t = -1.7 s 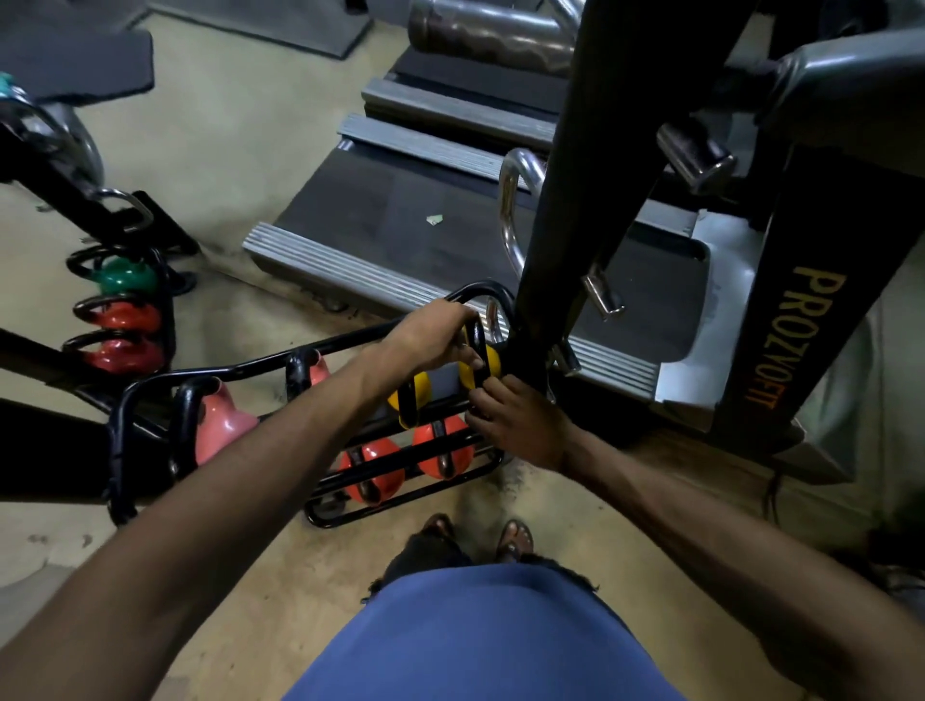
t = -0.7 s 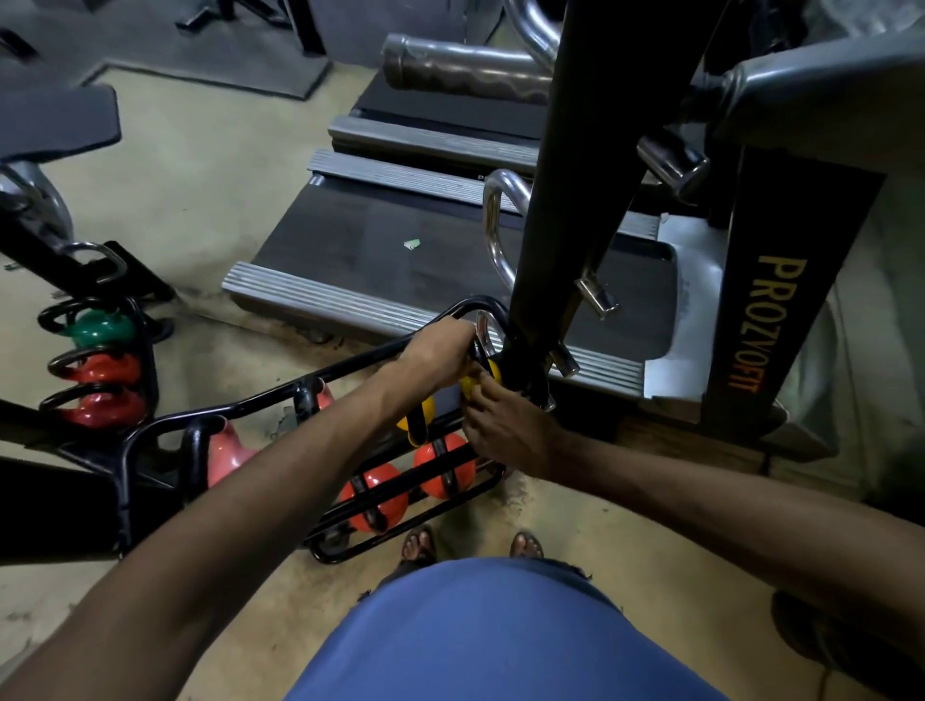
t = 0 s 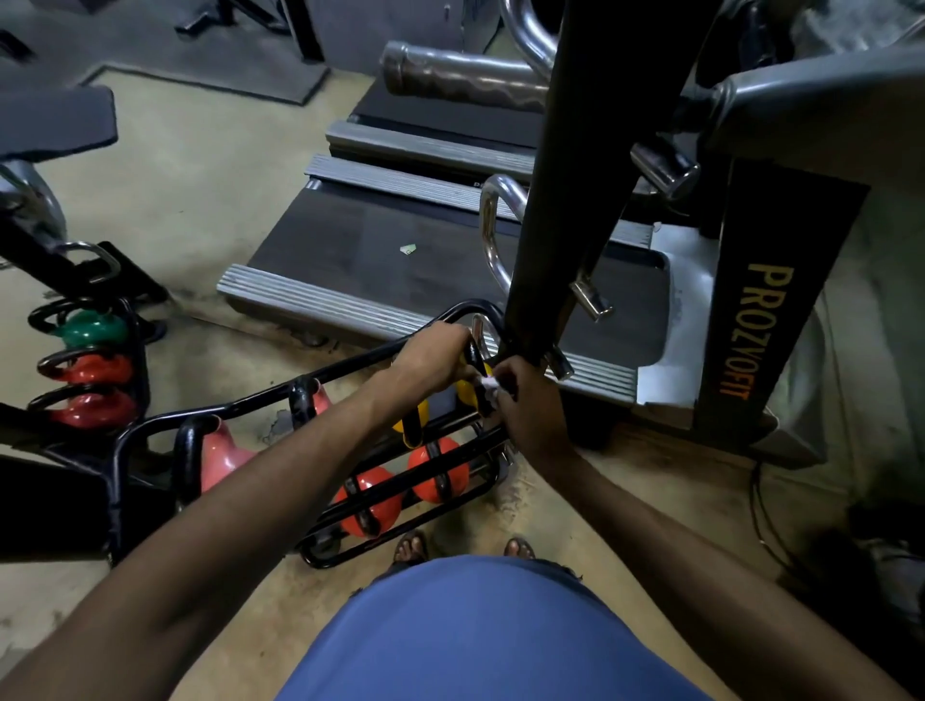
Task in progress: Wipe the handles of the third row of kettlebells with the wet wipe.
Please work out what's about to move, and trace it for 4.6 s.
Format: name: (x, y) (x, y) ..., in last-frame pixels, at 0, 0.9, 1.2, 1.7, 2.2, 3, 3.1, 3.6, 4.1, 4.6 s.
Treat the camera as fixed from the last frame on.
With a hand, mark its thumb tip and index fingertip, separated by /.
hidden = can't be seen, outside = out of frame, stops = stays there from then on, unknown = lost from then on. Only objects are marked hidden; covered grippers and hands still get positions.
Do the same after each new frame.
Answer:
white wet wipe: (490, 383) hidden hidden hidden (456, 332) (479, 330) (477, 321) (472, 344) (491, 375) (497, 404)
left hand: (477, 379)/(459, 357) (487, 475)/(492, 425) (490, 464)/(493, 417) (489, 463)/(494, 416) (482, 406)/(475, 371) (472, 392)/(472, 332) (469, 392)/(474, 335) (478, 396)/(467, 330) (475, 395)/(466, 331) (479, 403)/(464, 351)
right hand: (492, 391)/(494, 383) (469, 398)/(470, 400) (463, 359)/(462, 361) (449, 343)/(452, 345) (468, 323)/(467, 322) (472, 330)/(463, 346) (472, 336)/(467, 330) (469, 351)/(459, 359) (492, 381)/(503, 398) (510, 403)/(504, 420)

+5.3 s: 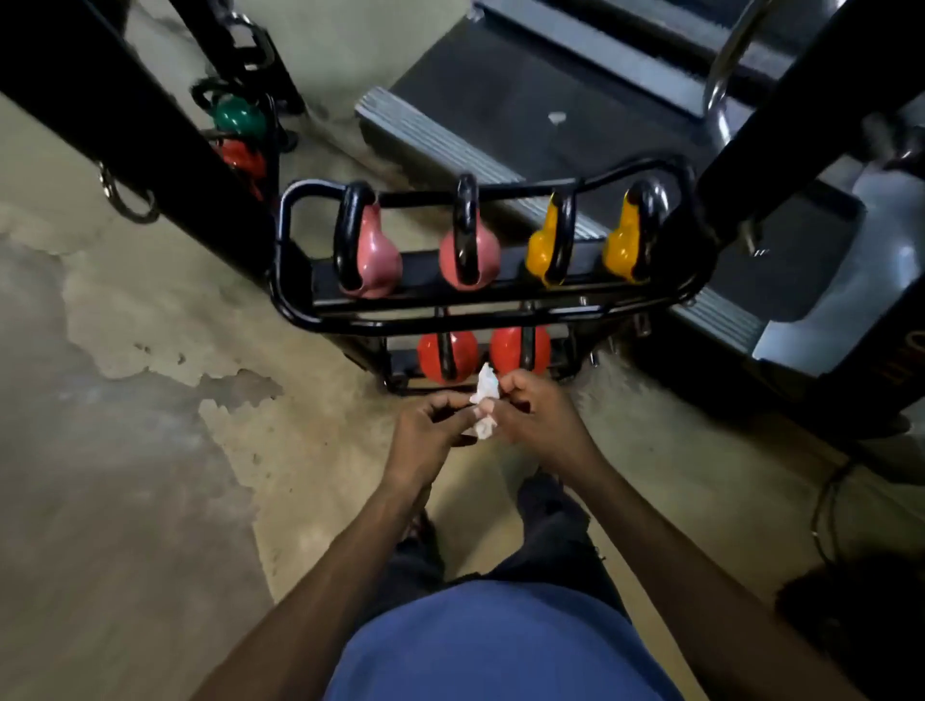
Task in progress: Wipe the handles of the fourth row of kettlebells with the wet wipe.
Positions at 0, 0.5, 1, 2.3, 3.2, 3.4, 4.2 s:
white wet wipe: (486, 397) (424, 437) (437, 392) (445, 308) (443, 316) stops
left hand: (481, 410)/(483, 407) (397, 436)/(402, 439) (416, 383)/(420, 385) (447, 359)/(443, 328) (444, 361)/(446, 338) (448, 363)/(445, 338) (445, 388)/(443, 360)
right hand: (487, 400)/(491, 401) (446, 449)/(442, 451) (456, 391)/(450, 389) (446, 301)/(441, 308) (433, 322)/(439, 327) (443, 319)/(438, 327) (444, 323)/(438, 314)

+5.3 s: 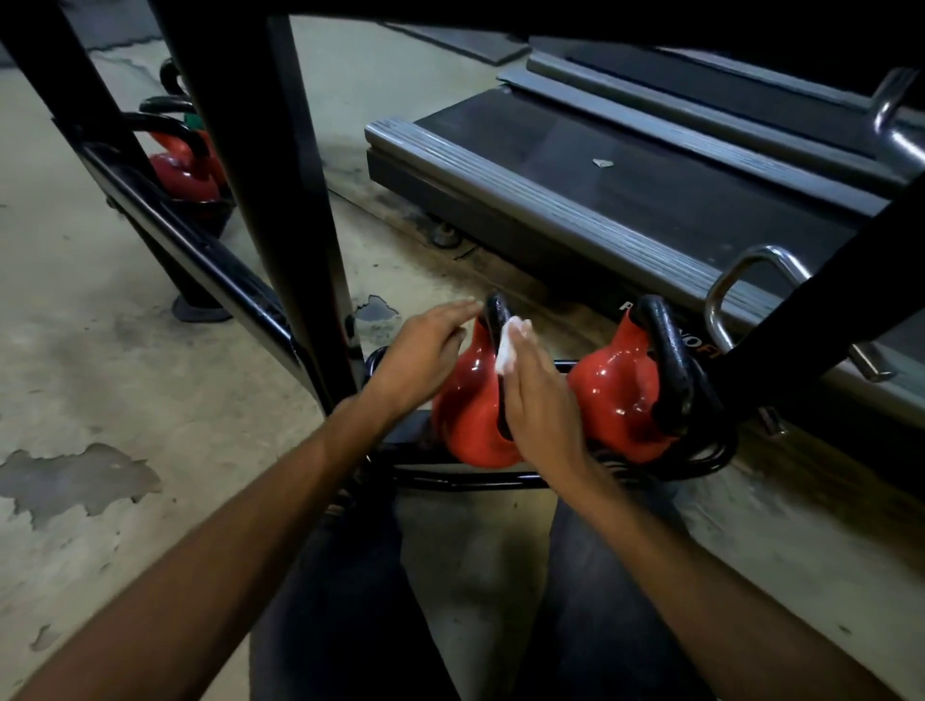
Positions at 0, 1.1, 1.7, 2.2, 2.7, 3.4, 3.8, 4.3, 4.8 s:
white wet wipe: (507, 347) (500, 375) (510, 411) (537, 393) (534, 424) (525, 365) (519, 396) (515, 339) (512, 291)
left hand: (456, 332)/(478, 303) (503, 327)/(506, 300) (514, 348)/(503, 298) (516, 354)/(502, 300) (514, 350)/(500, 298) (506, 415)/(505, 361) (503, 425)/(499, 370) (528, 427)/(502, 349) (533, 408)/(512, 328)
right hand: (513, 367)/(507, 338) (521, 409)/(497, 385) (529, 425)/(516, 408) (537, 398)/(516, 401) (541, 441)/(532, 422) (532, 369)/(535, 344) (519, 412)/(532, 372) (474, 303)/(483, 317) (506, 290)/(505, 320)

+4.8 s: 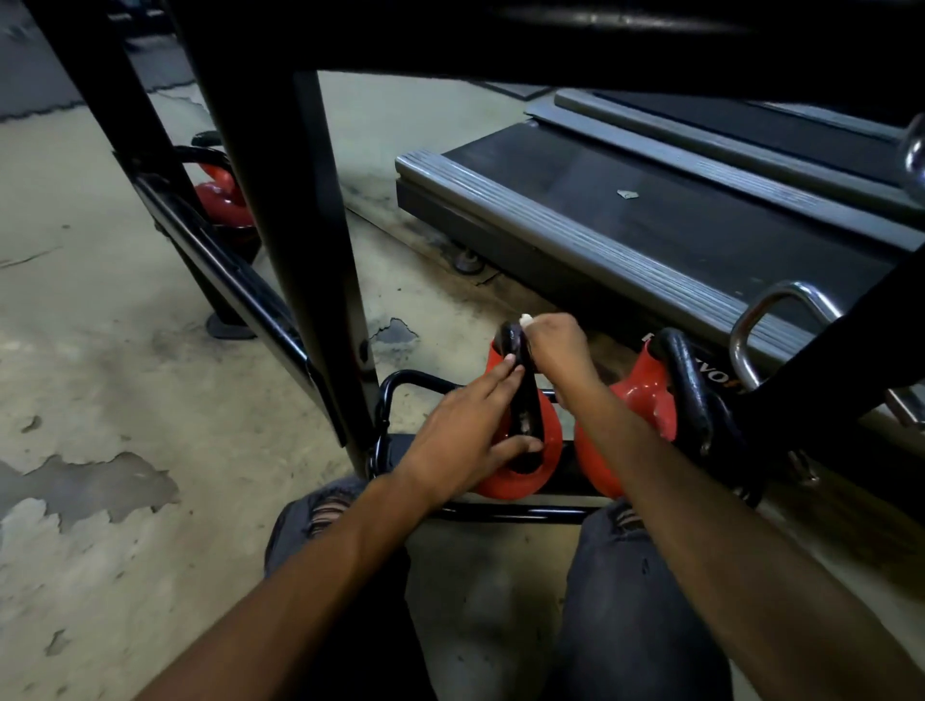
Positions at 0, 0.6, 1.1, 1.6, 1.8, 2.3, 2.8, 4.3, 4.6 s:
white wet wipe: (526, 321) (494, 360) (511, 315) (497, 330) (491, 336) (528, 369) (496, 375) (501, 432) (576, 435)
left hand: (542, 441)/(523, 358) (534, 437)/(523, 358) (534, 458)/(533, 383) (542, 488)/(533, 401) (538, 491)/(532, 403) (524, 494)/(528, 407) (479, 391)/(494, 351) (541, 381)/(532, 336) (547, 380)/(544, 338)
right hand: (520, 320)/(518, 349) (517, 355)/(514, 360) (516, 317)/(507, 322) (494, 362)/(509, 368) (497, 378)/(506, 379) (535, 386)/(519, 361) (545, 364)/(517, 369) (538, 406)/(516, 408) (595, 425)/(593, 413)

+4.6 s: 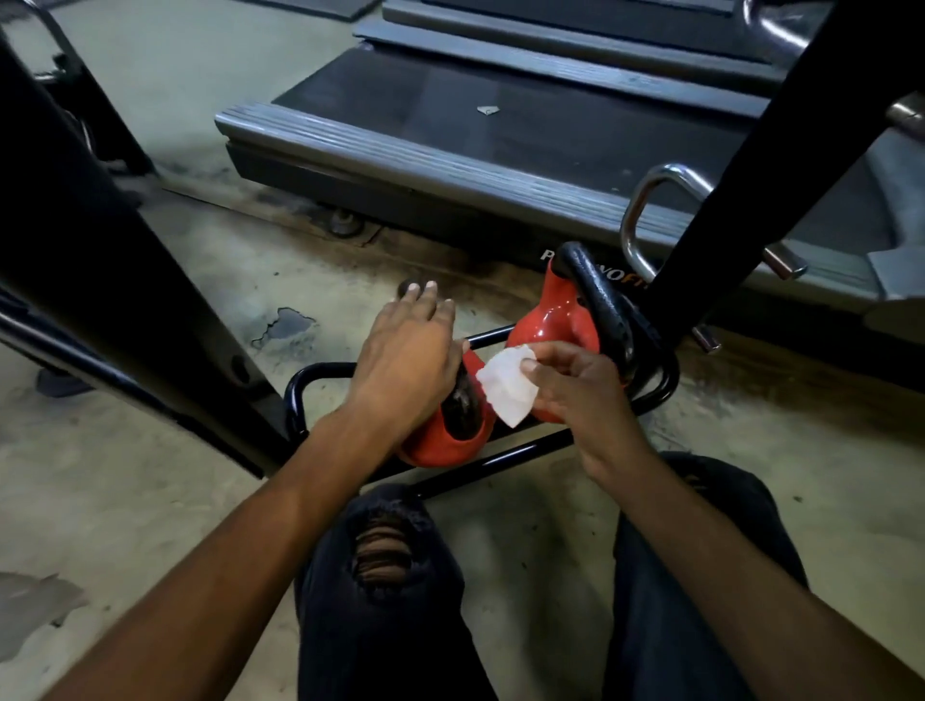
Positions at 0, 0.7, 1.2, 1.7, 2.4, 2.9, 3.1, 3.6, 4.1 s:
white wet wipe: (509, 383) (562, 261) (552, 253) (620, 273) (597, 287) (579, 297) (590, 290) hidden hidden
left hand: (464, 335)/(448, 290) (633, 343)/(603, 274) (633, 337)/(611, 273) (626, 341)/(611, 275) (623, 386)/(626, 328) (629, 422)/(636, 382) (593, 361)/(599, 331) (606, 299)/(597, 256) (603, 304)/(591, 265)
right hand: (524, 366)/(520, 355) (568, 237)/(553, 258) (562, 246)/(548, 259) (614, 282)/(612, 292) (562, 296)/(569, 300) (603, 357)/(605, 344) (618, 316)/(582, 298) (605, 284)/(589, 297) (596, 275)/(580, 270)

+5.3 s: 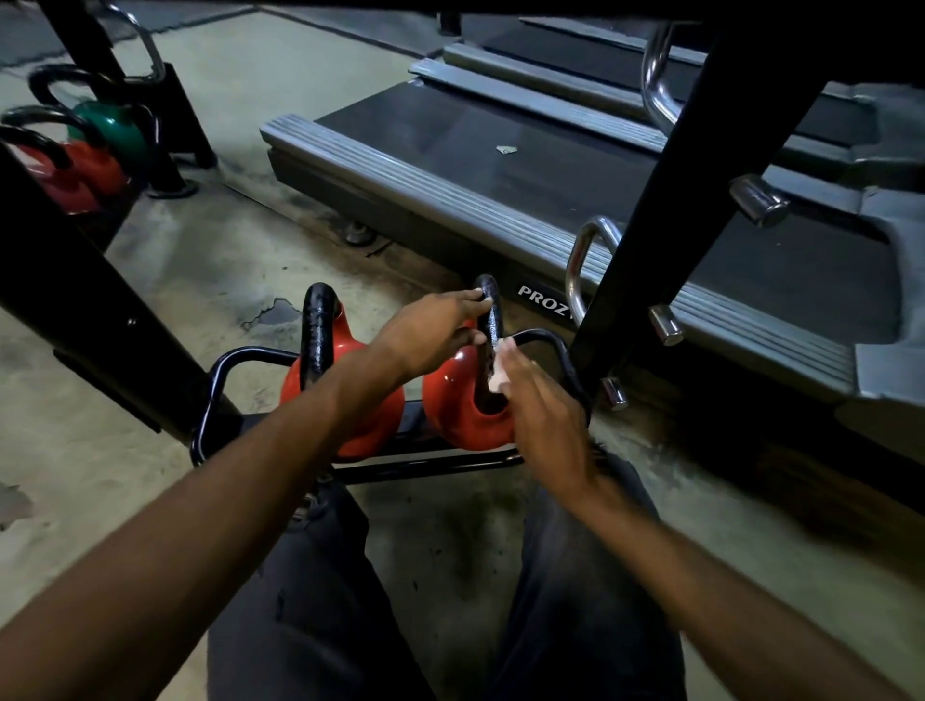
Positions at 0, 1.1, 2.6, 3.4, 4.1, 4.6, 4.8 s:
white wet wipe: (499, 370) (501, 383) (475, 349) (497, 296) (484, 309) (475, 318) (470, 353)
left hand: (480, 336)/(491, 296) (481, 331)/(490, 293) (484, 442)/(499, 384) (480, 414)/(500, 362) (478, 428)/(499, 365) (481, 424)/(500, 365) (480, 436)/(497, 374)
right hand: (513, 384)/(503, 348) (502, 399)/(517, 363) (487, 353)/(470, 348) (499, 302)/(485, 298) (459, 303)/(473, 315) (504, 297)/(475, 309) (498, 335)/(466, 350)

